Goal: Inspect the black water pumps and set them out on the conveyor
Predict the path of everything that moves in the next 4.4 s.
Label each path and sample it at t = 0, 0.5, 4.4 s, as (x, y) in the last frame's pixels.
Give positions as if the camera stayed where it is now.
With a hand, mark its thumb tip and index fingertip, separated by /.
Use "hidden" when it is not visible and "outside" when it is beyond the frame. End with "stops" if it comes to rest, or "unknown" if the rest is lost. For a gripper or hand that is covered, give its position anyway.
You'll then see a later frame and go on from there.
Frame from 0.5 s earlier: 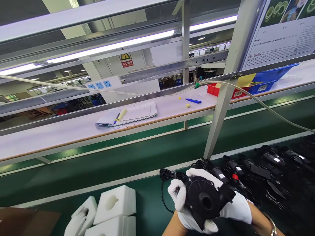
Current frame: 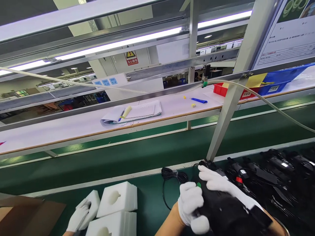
black water pump: (229, 213) (216, 185) hidden
black power adapter with coiled cord: (173, 176) (173, 176) (206, 170)
right hand: (216, 195)/(206, 179) (227, 185)/(202, 172) unknown

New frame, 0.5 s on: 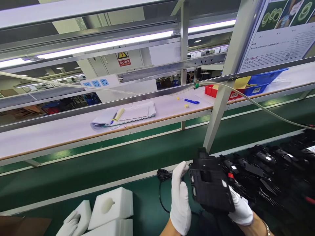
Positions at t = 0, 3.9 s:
black power adapter with coiled cord: (164, 175) (201, 169)
left hand: (140, 180)/(151, 163) (185, 177)/(193, 171)

